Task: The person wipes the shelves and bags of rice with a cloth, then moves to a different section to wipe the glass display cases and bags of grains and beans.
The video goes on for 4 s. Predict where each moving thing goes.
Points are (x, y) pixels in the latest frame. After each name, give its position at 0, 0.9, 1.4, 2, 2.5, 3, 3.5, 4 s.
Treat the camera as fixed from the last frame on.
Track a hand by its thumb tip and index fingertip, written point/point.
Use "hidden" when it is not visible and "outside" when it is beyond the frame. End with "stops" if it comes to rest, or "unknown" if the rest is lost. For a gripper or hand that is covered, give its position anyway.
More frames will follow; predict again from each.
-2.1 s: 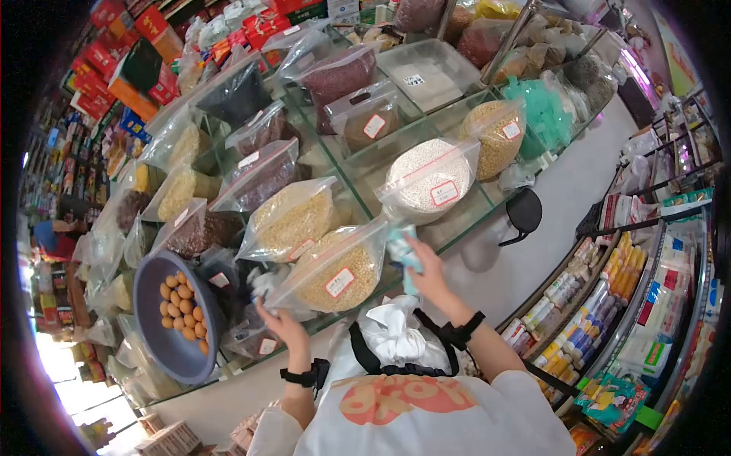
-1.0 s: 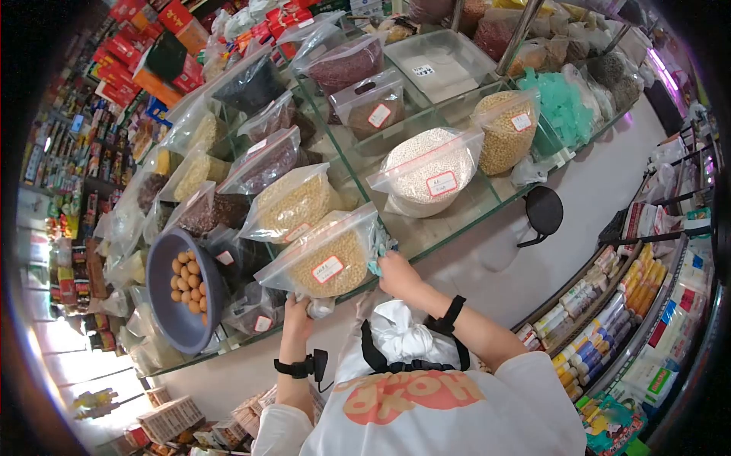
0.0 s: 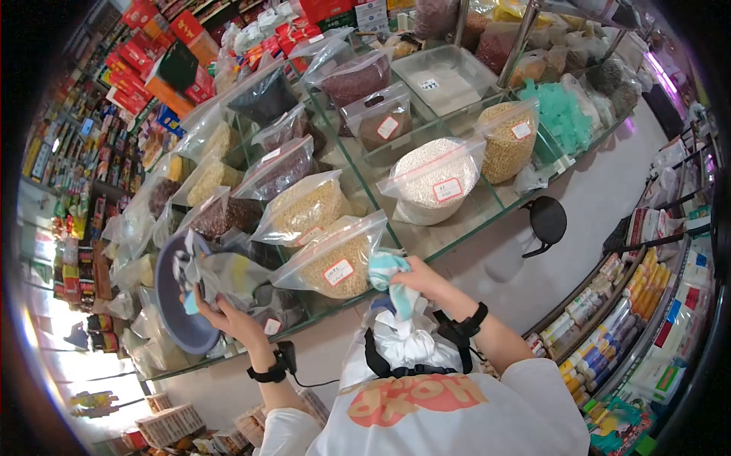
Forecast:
teal and white striped cloth: (391, 278) (390, 261) (399, 261) (394, 261) (397, 256) (395, 242) (390, 251) (391, 246)
grey, white and navy patterned cloth: (211, 274) (348, 209) (256, 261) (291, 236) (233, 202) (325, 169) (258, 249) (285, 274)
left hand: (218, 297)/(198, 284) (344, 230)/(354, 219) (264, 266)/(267, 260) (273, 261)/(280, 250) (246, 210)/(251, 199) (333, 184)/(341, 173) (265, 259)/(265, 245) (292, 285)/(289, 270)
right hand: (390, 279)/(386, 274) (399, 271)/(392, 251) (407, 272)/(401, 253) (402, 271)/(395, 253) (405, 267)/(402, 248) (404, 265)/(401, 241) (393, 253)/(393, 244) (389, 250)/(385, 239)

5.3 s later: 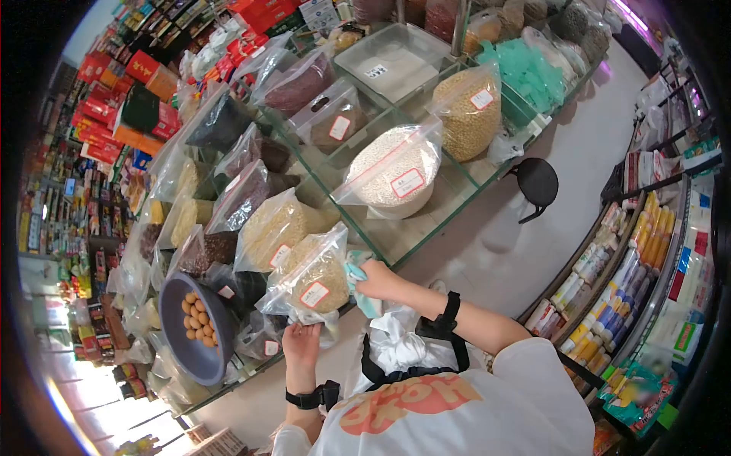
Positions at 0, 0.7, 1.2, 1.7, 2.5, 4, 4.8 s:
teal and white striped cloth: (360, 280) (506, 223) (466, 207) (447, 206) (442, 160) (440, 156) (439, 163)
grey, white and navy patterned cloth: (320, 327) (389, 232) (387, 238) (364, 225) (333, 192) (419, 140) (355, 156)
left hand: (293, 321)/(302, 311) (402, 263)/(395, 253) (386, 254)/(375, 235) (373, 230)/(355, 218) (364, 206)/(351, 201) (423, 186)/(419, 150) (356, 155)/(356, 148)
right hand: (359, 285)/(357, 279) (505, 236)/(510, 226) (468, 226)/(461, 212) (445, 235)/(436, 227) (448, 168)/(440, 159) (444, 168)/(443, 146) (444, 170)/(439, 153)

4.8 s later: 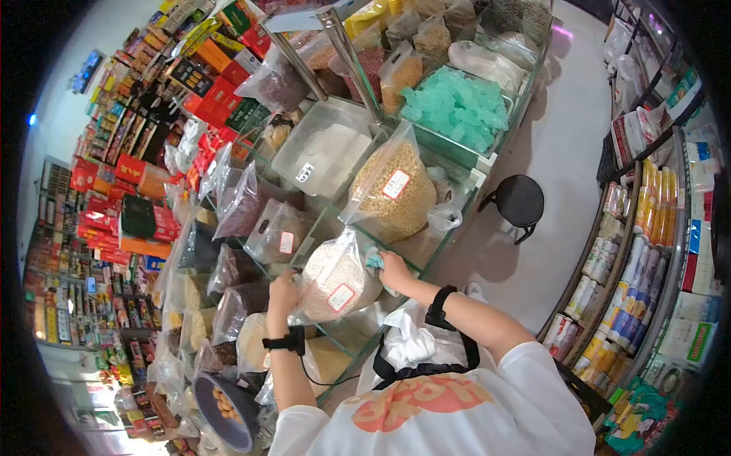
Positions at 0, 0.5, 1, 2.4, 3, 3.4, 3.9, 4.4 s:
teal and white striped cloth: (373, 260) (369, 253) (376, 259) (425, 251) (541, 219) (522, 217) (448, 211) (476, 162)
grey, white and navy patterned cloth: (295, 279) (286, 306) (344, 326) (395, 290) (435, 221) (441, 217) (420, 230) (418, 235)
left hand: (293, 280)/(295, 269) (294, 317)/(283, 302) (338, 322)/(325, 317) (381, 296)/(378, 280) (453, 233)/(446, 206) (437, 249)/(444, 220) (420, 254)/(426, 235) (421, 260)/(427, 246)
right hand: (379, 266)/(372, 249) (372, 256)/(362, 242) (383, 263)/(374, 253) (431, 257)/(427, 249) (552, 221)/(548, 213) (530, 221)/(527, 212) (469, 229)/(444, 208) (496, 183)/(486, 157)

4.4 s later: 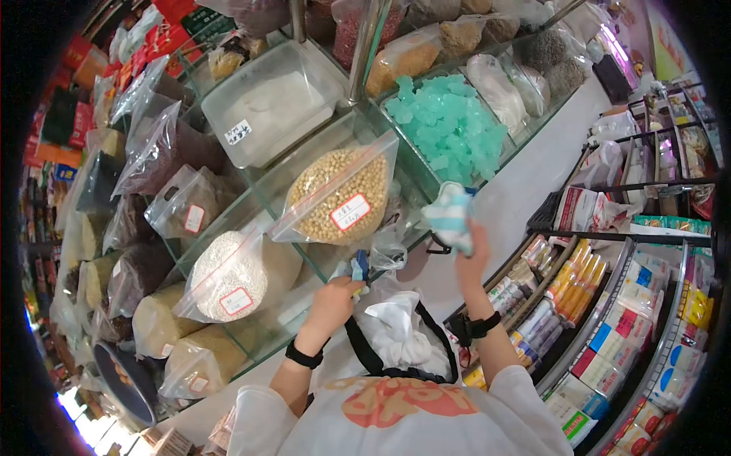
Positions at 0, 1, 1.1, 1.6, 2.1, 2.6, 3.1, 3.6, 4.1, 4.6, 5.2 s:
teal and white striped cloth: (450, 215) (432, 217) (435, 214) (418, 207) (419, 203) (415, 189) (428, 221) (420, 240) (352, 191) (399, 224) (388, 209)
grey, white and navy patterned cloth: (354, 269) (339, 279) (337, 279) (331, 257) (344, 274) (324, 262) (339, 277) (358, 277) (320, 224) (312, 260) (315, 250)
left hand: (349, 299)/(361, 285) (365, 314)/(358, 295) (361, 311)/(351, 292) (337, 278)/(333, 253) (351, 306)/(345, 284) (329, 292)/(320, 271) (345, 304)/(335, 287) (361, 306)/(357, 282) (358, 261)/(358, 235) (326, 278)/(304, 255) (316, 247)/(303, 231)
right hand: (459, 247)/(465, 218) (452, 248)/(444, 225) (452, 249)/(444, 219) (427, 234)/(419, 216) (434, 219)/(429, 194) (421, 206)/(414, 178) (441, 241)/(435, 215) (436, 243)/(422, 227) (389, 238)/(365, 227) (405, 217)/(399, 191) (390, 197)/(387, 176)

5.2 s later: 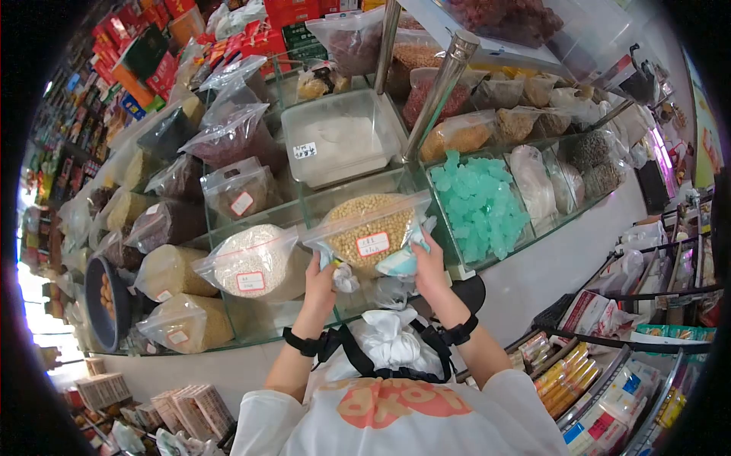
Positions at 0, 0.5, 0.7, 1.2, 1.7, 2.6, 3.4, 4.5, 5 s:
teal and white striped cloth: (405, 255) (391, 275) (408, 258) (421, 262) (402, 252) (386, 244) (407, 266) (486, 343) (459, 340)
grey, white and navy patterned cloth: (335, 268) (364, 283) (363, 276) (331, 151) (402, 194) (384, 187) (316, 217) (362, 361) (380, 317)
left hand: (337, 265)/(330, 249) (366, 290)/(374, 272) (371, 293)/(378, 269) (317, 204)/(325, 162) (373, 201)/(407, 194) (359, 214)/(384, 209) (325, 210)/(328, 209) (349, 358)/(352, 352) (375, 325)/(372, 316)
right hand: (410, 245)/(413, 228) (396, 261)/(388, 255) (420, 249)/(410, 242) (435, 268)/(428, 248) (420, 288)/(416, 262) (407, 277)/(401, 250) (410, 275)/(412, 260) (496, 347)/(492, 338) (472, 342)/(464, 336)

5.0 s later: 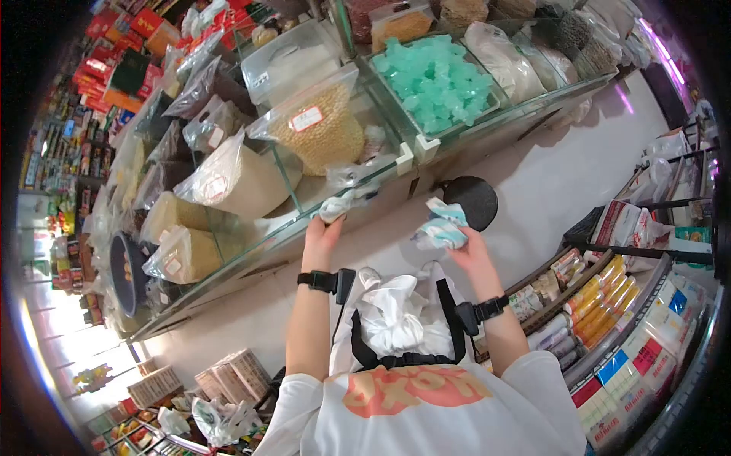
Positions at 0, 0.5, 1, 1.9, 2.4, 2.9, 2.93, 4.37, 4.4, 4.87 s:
teal and white striped cloth: (442, 226) (371, 188) (390, 186) (381, 195) (357, 211) (356, 209) (350, 212) (194, 301) (192, 304) (172, 318)
grey, white and navy patterned cloth: (343, 205) (250, 264) (254, 267) (250, 261) (232, 277) (256, 256) (251, 257) (179, 309) (176, 311) (164, 319)
left hand: (337, 212)/(336, 206) (250, 265)/(250, 261) (245, 270)/(241, 264) (242, 256)/(238, 251) (227, 274)/(227, 268) (250, 258)/(245, 250) (244, 261)/(240, 252) (178, 310)/(177, 306) (174, 313)/(174, 309) (162, 320)/(162, 315)
right hand: (457, 226)/(448, 221) (366, 185)/(362, 179) (395, 179)/(392, 171) (383, 191)/(384, 182) (371, 198)/(367, 195) (360, 198)/(358, 192) (352, 202)/(349, 196) (191, 301)/(194, 299) (188, 301)/(191, 301) (171, 323)/(175, 319)

